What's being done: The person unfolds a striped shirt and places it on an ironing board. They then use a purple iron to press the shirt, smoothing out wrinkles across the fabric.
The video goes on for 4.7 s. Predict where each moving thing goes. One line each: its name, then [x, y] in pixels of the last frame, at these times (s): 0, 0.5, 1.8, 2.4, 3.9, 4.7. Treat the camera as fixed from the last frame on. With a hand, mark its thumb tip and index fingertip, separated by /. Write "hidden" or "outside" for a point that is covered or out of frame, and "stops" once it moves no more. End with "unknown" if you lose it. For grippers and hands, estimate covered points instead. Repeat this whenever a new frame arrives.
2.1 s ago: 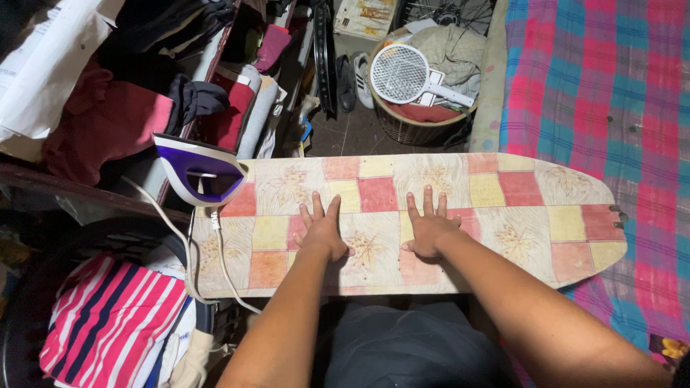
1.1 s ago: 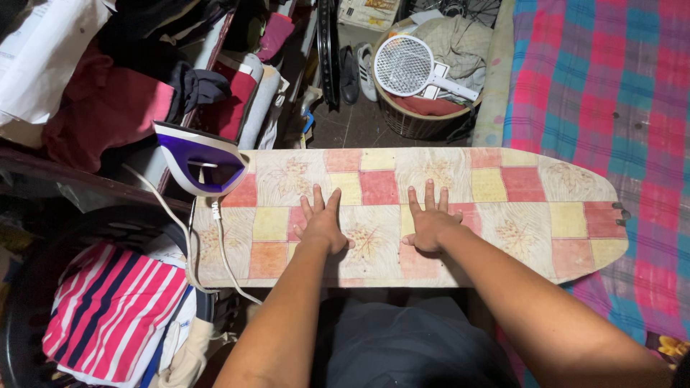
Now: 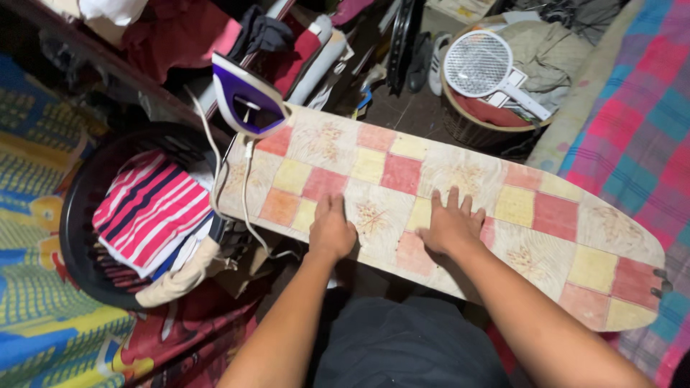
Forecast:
pink, white and navy striped shirt: [151, 213] [151, 213] [51, 209] outside [238, 367] [266, 354]
left hand: [348, 225]/[338, 196] [306, 244]/[297, 226] [121, 250]/[128, 256] [41, 194]/[48, 190] [283, 270]/[296, 273] [303, 275]/[301, 277]
right hand: [419, 234]/[438, 191] [349, 222]/[354, 205] [152, 246]/[163, 235] [66, 276]/[41, 216] [249, 334]/[243, 321] [315, 347]/[314, 332]

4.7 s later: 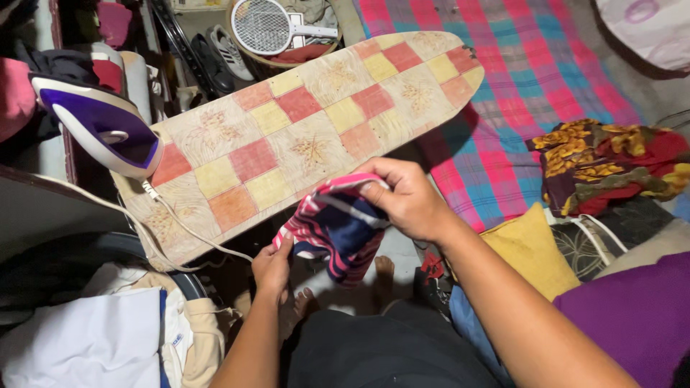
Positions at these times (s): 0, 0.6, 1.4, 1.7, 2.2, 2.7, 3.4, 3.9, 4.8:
pink, white and navy striped shirt: [336, 228] [363, 195] [387, 214] [390, 216] [357, 207] [349, 218] [350, 215] [349, 232] [343, 213]
left hand: [290, 233]/[289, 242] [288, 215]/[290, 216] [370, 174]/[363, 176] [381, 190]/[373, 187] [371, 209]/[363, 211] [358, 206]/[347, 210] [350, 216]/[339, 210] [340, 241]/[340, 222] [305, 222]/[309, 218]
right hand: [362, 189]/[351, 187] [413, 152]/[404, 153] [414, 208]/[410, 208] [394, 188]/[382, 162] [362, 208]/[337, 187] [351, 210]/[357, 215] [355, 228]/[354, 216] [347, 214]/[354, 214] [358, 188]/[364, 192]

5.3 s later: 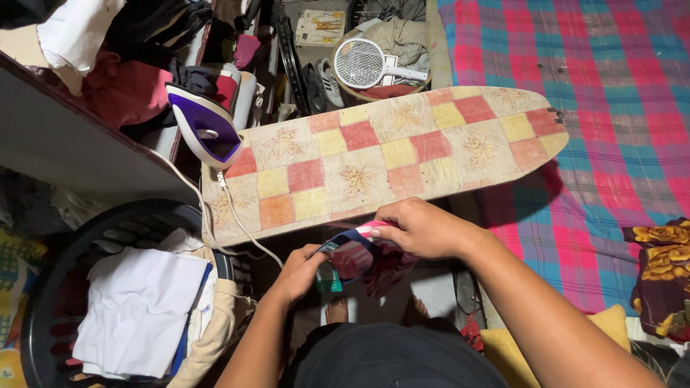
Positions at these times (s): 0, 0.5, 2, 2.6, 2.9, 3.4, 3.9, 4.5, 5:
pink, white and navy striped shirt: [367, 259] [371, 252] [404, 249] [385, 264] [407, 253] [394, 253] [367, 260] [389, 260] [371, 247]
left hand: [327, 253]/[332, 251] [307, 267]/[315, 259] [327, 258]/[318, 266] [320, 235]/[320, 259] [336, 278]/[341, 276] [325, 253]/[318, 250] [307, 247]/[304, 246] [323, 269]/[317, 267] [311, 235]/[304, 234]
right hand: [372, 233]/[381, 236] [386, 223]/[394, 225] [430, 213]/[432, 226] [428, 228]/[428, 242] [440, 201]/[448, 220] [432, 219]/[433, 230] [422, 237]/[427, 253] [431, 222]/[437, 238] [431, 229]/[433, 241]

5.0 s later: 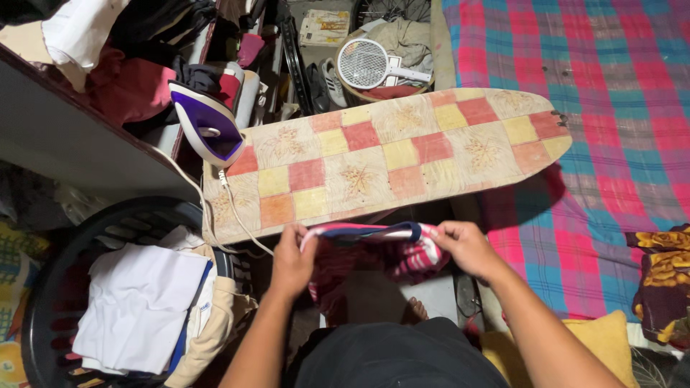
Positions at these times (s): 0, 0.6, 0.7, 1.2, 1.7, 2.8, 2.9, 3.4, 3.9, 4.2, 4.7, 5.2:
pink, white and navy striped shirt: [372, 252] [367, 271] [372, 272] [392, 276] [391, 269] [398, 243] [396, 246] [380, 259] [383, 268] [374, 273] [382, 271] [393, 273]
left hand: [313, 239]/[306, 237] [322, 243]/[318, 256] [324, 237]/[320, 248] [347, 261]/[339, 266] [336, 257]/[333, 267] [313, 246]/[308, 247] [310, 246]/[305, 250] [312, 228]/[305, 230] [311, 262]/[304, 264] [305, 252]/[299, 255] [318, 260]/[310, 260] [326, 267]/[319, 267]
right hand: [433, 235]/[435, 247] [430, 255]/[434, 268] [429, 259]/[433, 271] [442, 240]/[448, 256] [440, 238]/[438, 249] [437, 208]/[436, 223] [438, 214]/[438, 227] [431, 246]/[439, 263] [434, 233]/[441, 252] [432, 240]/[437, 256] [438, 235]/[442, 253] [442, 238]/[442, 253]

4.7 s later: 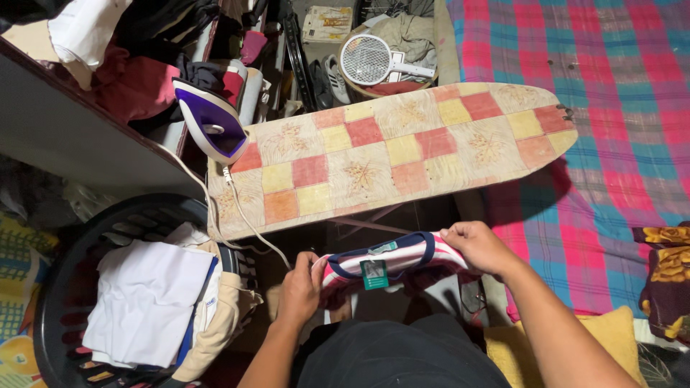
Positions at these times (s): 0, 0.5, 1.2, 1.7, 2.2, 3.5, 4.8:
pink, white and navy striped shirt: [388, 269] [400, 271] [386, 276] [392, 277] [393, 273] [393, 279] [424, 257]
left hand: [323, 260]/[316, 260] [332, 266]/[326, 267] [326, 241]/[319, 245] [331, 237]/[324, 241] [324, 254]/[317, 259] [326, 267]/[322, 278] [349, 265]/[345, 273]
right hand: [443, 232]/[448, 250] [447, 235]/[449, 249] [437, 254]/[437, 265] [444, 256]/[444, 274] [440, 245]/[441, 266] [441, 260]/[447, 270] [468, 219]/[469, 233]

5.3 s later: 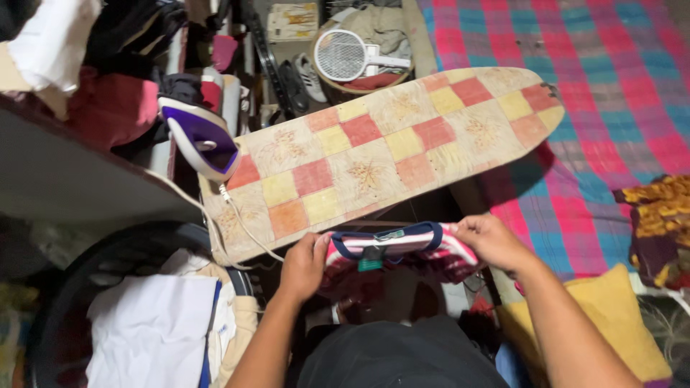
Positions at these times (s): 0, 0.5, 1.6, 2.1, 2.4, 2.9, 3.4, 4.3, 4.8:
pink, white and navy striped shirt: [397, 255] [395, 265] [422, 248] [421, 247] [456, 244] [470, 231] [481, 230] [550, 209] [569, 149]
left hand: [326, 237]/[324, 243] [332, 244]/[331, 249] [347, 241]/[341, 249] [364, 224]/[358, 235] [379, 245]/[371, 254] [403, 207]/[403, 227] [413, 213]/[414, 233] [507, 125]/[502, 132] [568, 35]/[561, 39]
right hand: [454, 230]/[453, 241] [463, 245]/[462, 259] [478, 213]/[477, 224] [479, 225]/[476, 233] [498, 206]/[494, 218] [528, 198]/[519, 210] [538, 185]/[532, 198] [668, 209]/[641, 215] [678, 117]/[655, 131]

